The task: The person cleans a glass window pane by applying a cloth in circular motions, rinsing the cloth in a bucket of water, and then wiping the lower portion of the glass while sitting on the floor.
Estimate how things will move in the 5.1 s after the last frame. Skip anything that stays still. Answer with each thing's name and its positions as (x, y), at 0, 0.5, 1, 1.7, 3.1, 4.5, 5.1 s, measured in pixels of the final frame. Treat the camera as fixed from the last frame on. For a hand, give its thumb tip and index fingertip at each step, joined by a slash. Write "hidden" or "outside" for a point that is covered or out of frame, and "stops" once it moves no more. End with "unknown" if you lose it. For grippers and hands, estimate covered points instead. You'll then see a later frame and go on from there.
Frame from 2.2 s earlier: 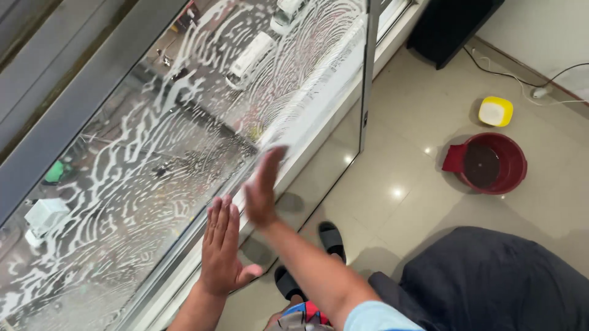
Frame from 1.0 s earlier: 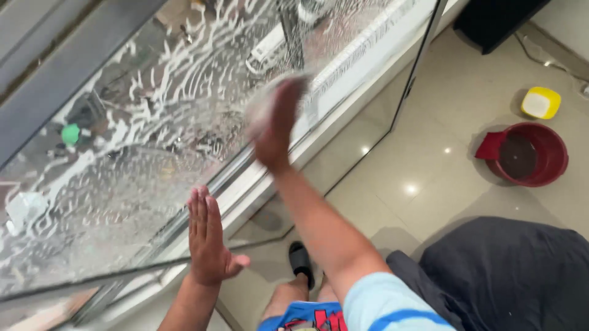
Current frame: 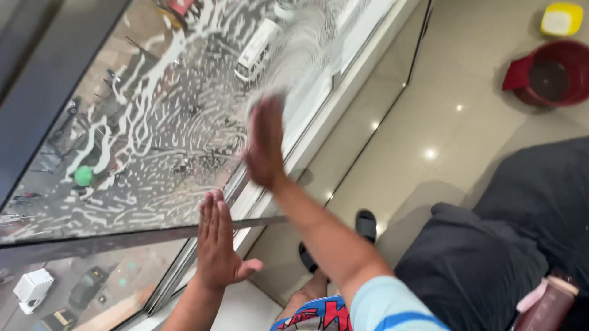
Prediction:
grey soapy sponge cloth: (264, 107) (274, 143) (237, 195) (250, 195) (298, 133) (331, 81) (341, 91)
left hand: (262, 265)/(220, 201) (241, 290)/(200, 217) (235, 308)/(198, 225) (242, 299)/(214, 217) (273, 265)/(253, 192) (351, 197)/(316, 126) (384, 148)/(341, 93)
right hand: (248, 138)/(267, 101) (261, 156)/(279, 131) (217, 220)/(234, 190) (239, 225)/(252, 193) (282, 152)/(301, 126) (320, 104)/(334, 77) (346, 93)/(359, 73)

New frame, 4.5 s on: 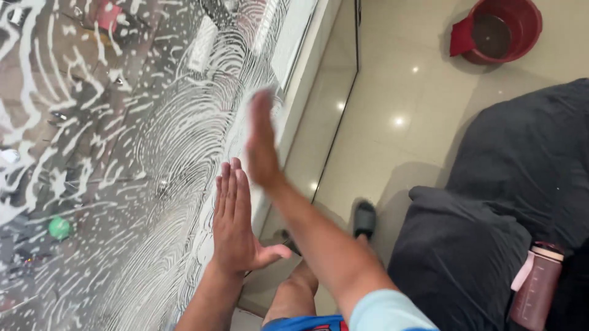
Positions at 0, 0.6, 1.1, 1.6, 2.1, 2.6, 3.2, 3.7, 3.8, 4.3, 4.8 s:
grey soapy sponge cloth: (258, 102) (279, 108) (323, 48) (335, 28) outside outside outside outside outside outside (346, 25)
left hand: (292, 249)/(237, 169) (323, 180)/(262, 121) (351, 155)/(296, 92) (367, 90)/(316, 39) (385, 44)/(333, 5) (398, 20)/outside (404, 8)/outside (402, 14)/outside (402, 13)/outside (406, 17)/outside (397, 34)/(341, 3)
right hand: (251, 131)/(261, 96) (284, 109)/(295, 84) (300, 76)/(310, 50) (329, 45)/(342, 21) outside outside outside outside outside outside (344, 22)/(348, 22)

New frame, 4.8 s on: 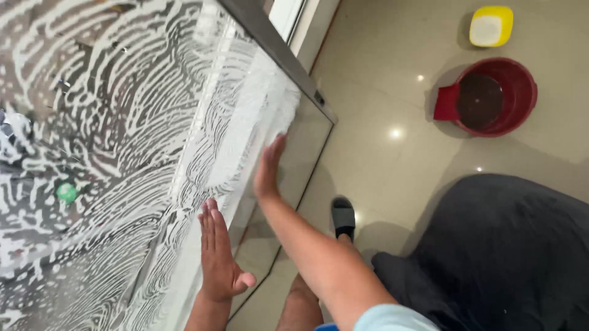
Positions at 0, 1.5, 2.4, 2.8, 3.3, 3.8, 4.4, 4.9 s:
grey soapy sponge cloth: (271, 147) (203, 256) (228, 246) (234, 252) (197, 282) (208, 260) (214, 278) (226, 260)
left hand: (254, 279)/(214, 210) outside/(168, 330) outside outside outside outside outside/(187, 330) outside
right hand: (265, 152)/(278, 137) (193, 277)/(209, 242) (216, 268)/(220, 243) (224, 263)/(234, 237) (193, 294)/(206, 272) (202, 278)/(208, 257) (205, 294)/(219, 268) (214, 278)/(222, 261)

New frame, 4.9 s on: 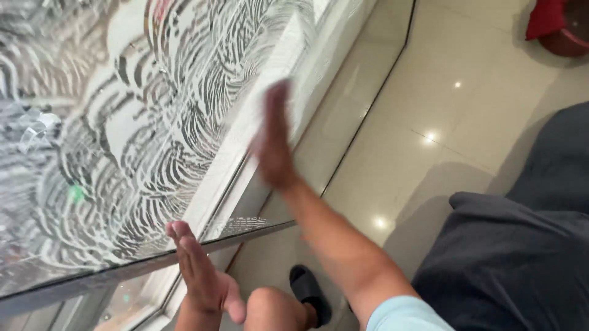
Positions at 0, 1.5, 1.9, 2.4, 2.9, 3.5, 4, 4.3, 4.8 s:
grey soapy sponge cloth: (274, 96) (253, 224) (242, 266) (208, 230) (285, 212) (307, 230) (292, 200) (285, 202) (292, 178)
left hand: (241, 312)/(186, 231) outside outside/(203, 316) outside/(198, 310) outside/(241, 269) (299, 318)/(281, 229) (294, 323)/(262, 251) (294, 314)/(263, 243) (300, 308)/(265, 245)
right hand: (251, 139)/(269, 95) (251, 246)/(240, 233) (242, 284)/(230, 290) (216, 251)/(194, 256) (281, 220)/(276, 206) (310, 235)/(303, 220) (289, 209)/(295, 187) (284, 216)/(284, 198) (289, 191)/(300, 163)

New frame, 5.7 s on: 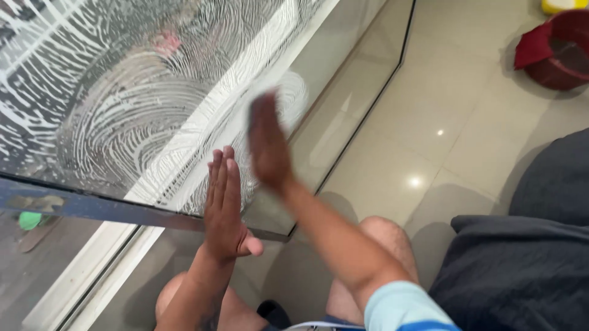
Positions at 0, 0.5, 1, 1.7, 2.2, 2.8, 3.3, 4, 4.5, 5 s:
grey soapy sponge cloth: (259, 110) (297, 113) (254, 117) (290, 94) (298, 65) (330, 23) outside (345, 51) (341, 35) (350, 20)
left hand: (259, 249)/(230, 160) (251, 252)/(227, 155) (256, 232)/(227, 141) (286, 138)/(260, 76) (299, 111)/(280, 57) (313, 113)/(288, 44) (328, 99)/(296, 36) (355, 68)/(311, 19) (382, 19)/outside outside
right hand: (247, 140)/(256, 106) (293, 117)/(309, 93) (243, 142)/(251, 106) (290, 94)/(305, 79) (294, 75)/(314, 63) (314, 41)/(336, 24) (311, 23)/outside (344, 50)/(351, 50) (337, 37)/(347, 38) (345, 19)/(353, 19)

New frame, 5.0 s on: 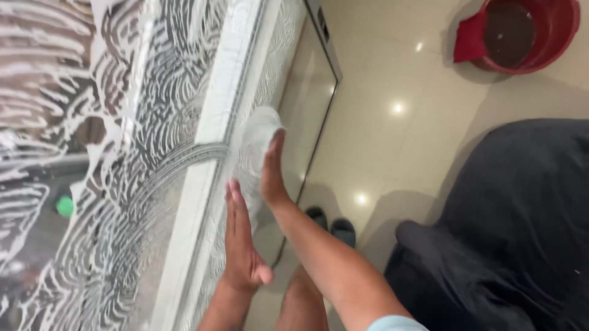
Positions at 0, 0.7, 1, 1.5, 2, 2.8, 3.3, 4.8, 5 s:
grey soapy sponge cloth: (274, 140) (282, 43) (276, 61) (276, 34) (299, 39) (293, 98) (284, 86) (284, 124) (282, 125)
left hand: (267, 272)/(235, 186) (295, 234)/(249, 164) (302, 213)/(255, 153) (305, 202)/(250, 153) (304, 198)/(249, 150) (303, 197)/(250, 146) (300, 201)/(249, 149) (311, 197)/(282, 148) (308, 218)/(275, 162)
right hand: (267, 150)/(279, 128) (275, 78)/(284, 36) (270, 99)/(279, 53) (273, 84)/(276, 32) (287, 76)/(297, 34) (285, 124)/(292, 89) (278, 115)/(285, 79) (294, 122)/(295, 115) (282, 133)/(286, 118)

